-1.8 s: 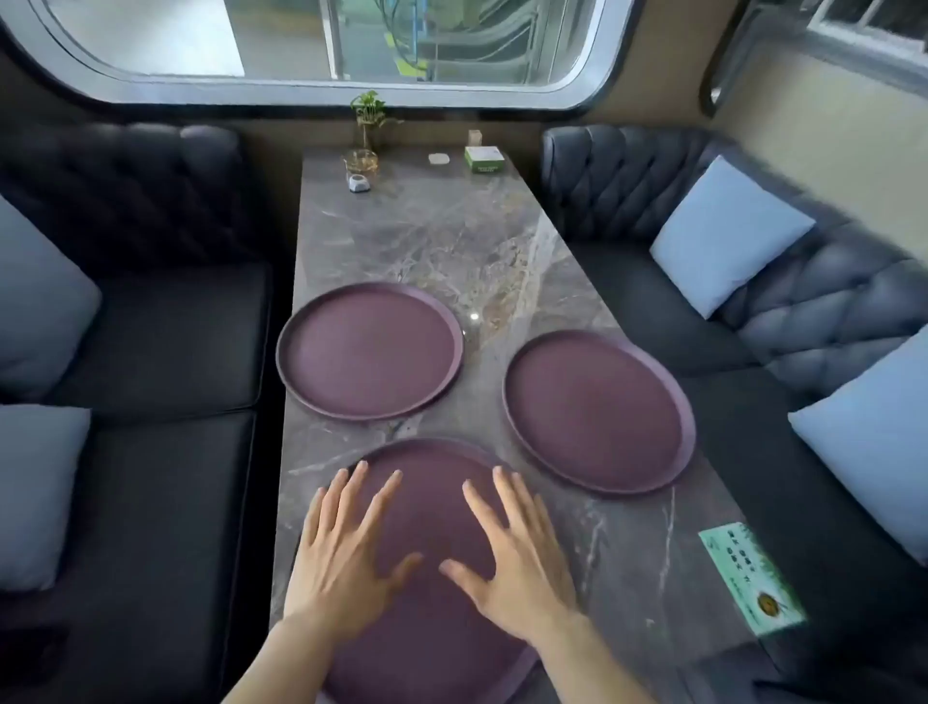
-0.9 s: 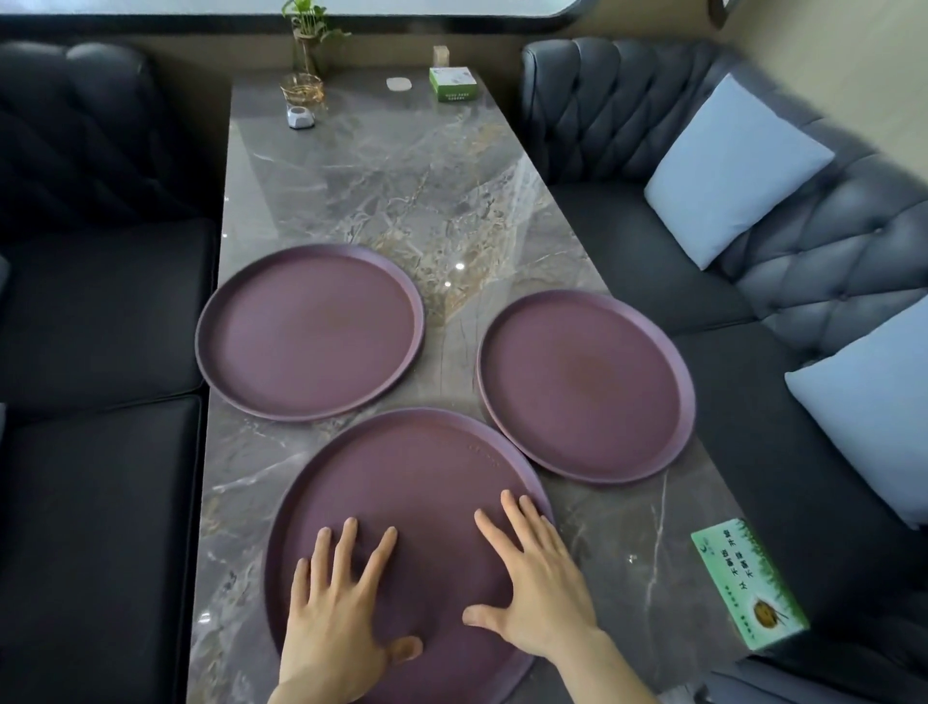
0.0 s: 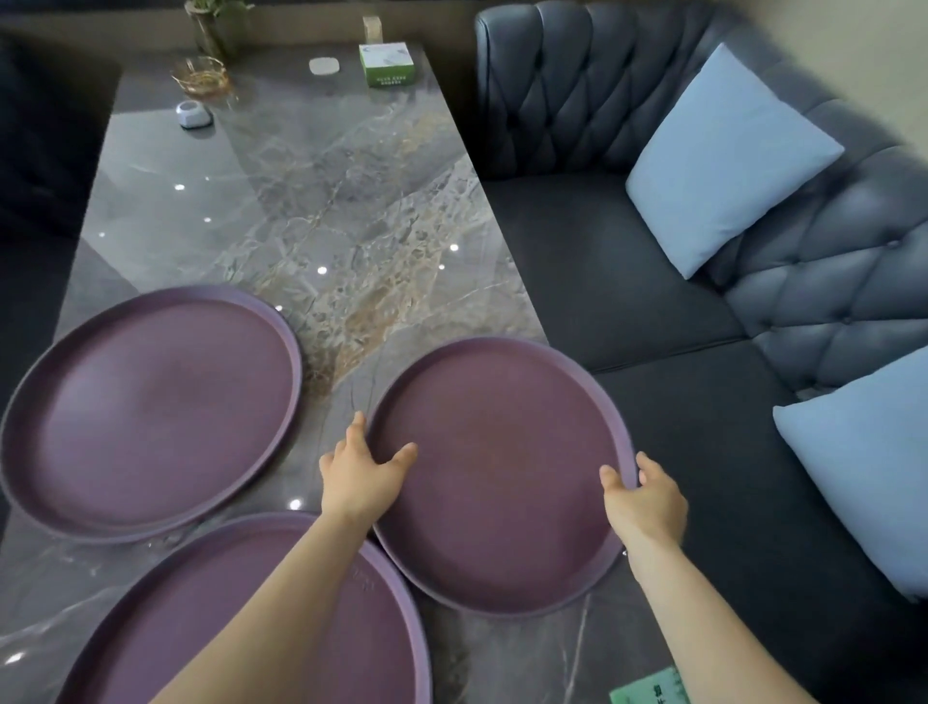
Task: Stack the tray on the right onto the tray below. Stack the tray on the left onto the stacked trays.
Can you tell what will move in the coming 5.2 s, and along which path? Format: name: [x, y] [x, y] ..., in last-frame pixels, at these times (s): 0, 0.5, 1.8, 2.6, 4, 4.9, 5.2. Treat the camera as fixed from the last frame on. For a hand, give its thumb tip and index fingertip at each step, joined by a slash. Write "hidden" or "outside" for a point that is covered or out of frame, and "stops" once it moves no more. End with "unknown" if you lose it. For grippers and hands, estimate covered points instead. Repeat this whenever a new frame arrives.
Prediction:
round purple tray: [500, 475] [459, 510] outside [217, 703] [217, 703] hidden hidden
round purple tray: [151, 412] [151, 412] [151, 412] [151, 412] [163, 478] outside outside
left hand: [409, 441]/[355, 410] [309, 444]/[292, 432] outside outside outside outside outside
right hand: [607, 465]/[643, 452] [599, 480]/[616, 491] outside/[424, 652] [287, 540]/[333, 515] [265, 404]/[325, 398] outside/[431, 683] outside/[437, 677]

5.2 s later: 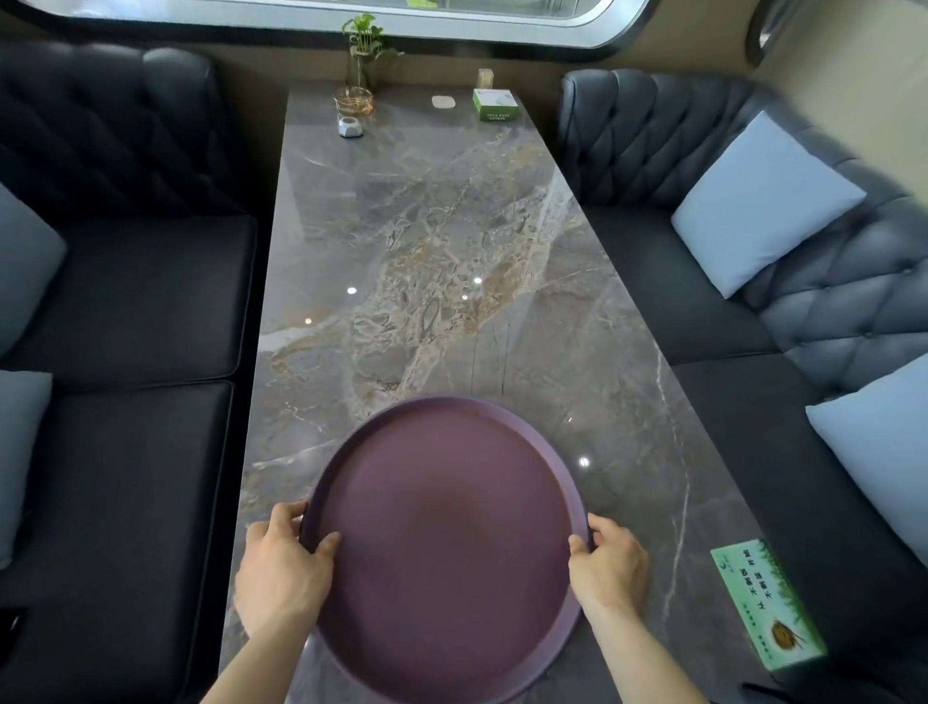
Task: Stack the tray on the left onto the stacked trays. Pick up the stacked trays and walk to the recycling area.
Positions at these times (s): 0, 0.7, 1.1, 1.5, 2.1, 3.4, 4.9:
round purple tray: [447, 549] [447, 454] [448, 453] [448, 458] [420, 398] outside hidden
left hand: [339, 536]/[311, 512] [388, 483]/[314, 436] [444, 526]/[379, 433] [386, 462]/[313, 417] [303, 383]/[268, 375] outside unknown
right hand: [578, 540]/[587, 518] [524, 450]/[567, 418] [493, 496]/[564, 441] [532, 438]/[587, 430] [550, 364]/[565, 359] outside unknown

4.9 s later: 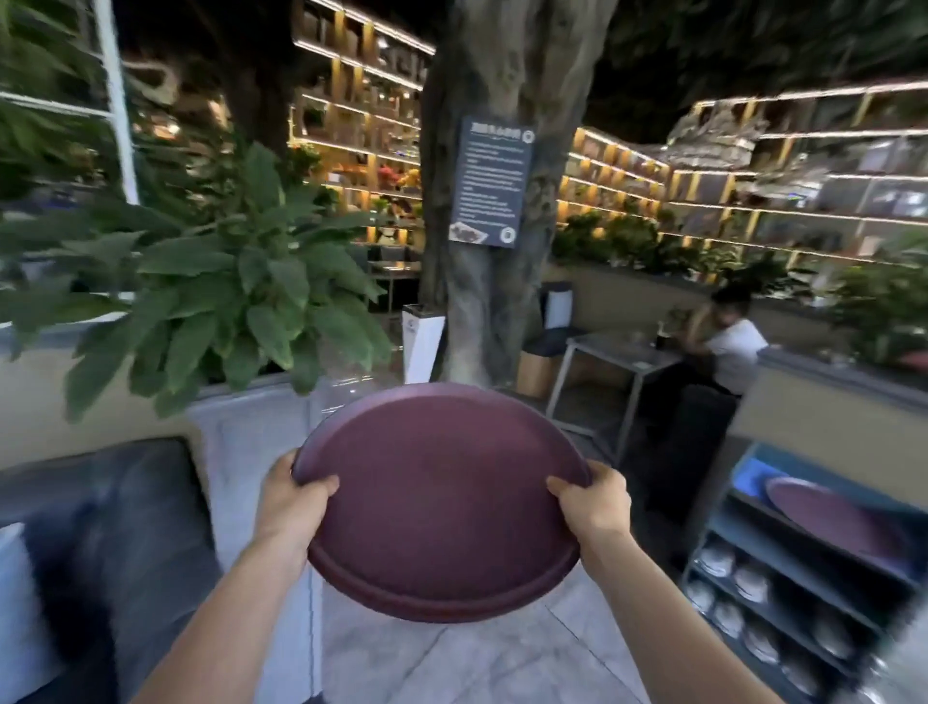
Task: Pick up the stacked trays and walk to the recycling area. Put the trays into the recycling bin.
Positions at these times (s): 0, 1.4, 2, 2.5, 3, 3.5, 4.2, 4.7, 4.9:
round purple tray: [442, 496] [904, 520] [853, 484] [865, 479] [856, 502] [844, 511] stops
left hand: [335, 487]/[332, 462] [815, 473]/[795, 454] [789, 451]/[771, 435] [809, 452]/[796, 438] [806, 481]/[787, 468] [802, 493]/[780, 481] [796, 499]/[776, 483] stops
right hand: [546, 479]/[559, 468] outside outside outside outside [912, 539]/[924, 551] [899, 539]/[919, 554] [902, 545]/[924, 552] [901, 547]/[921, 552]

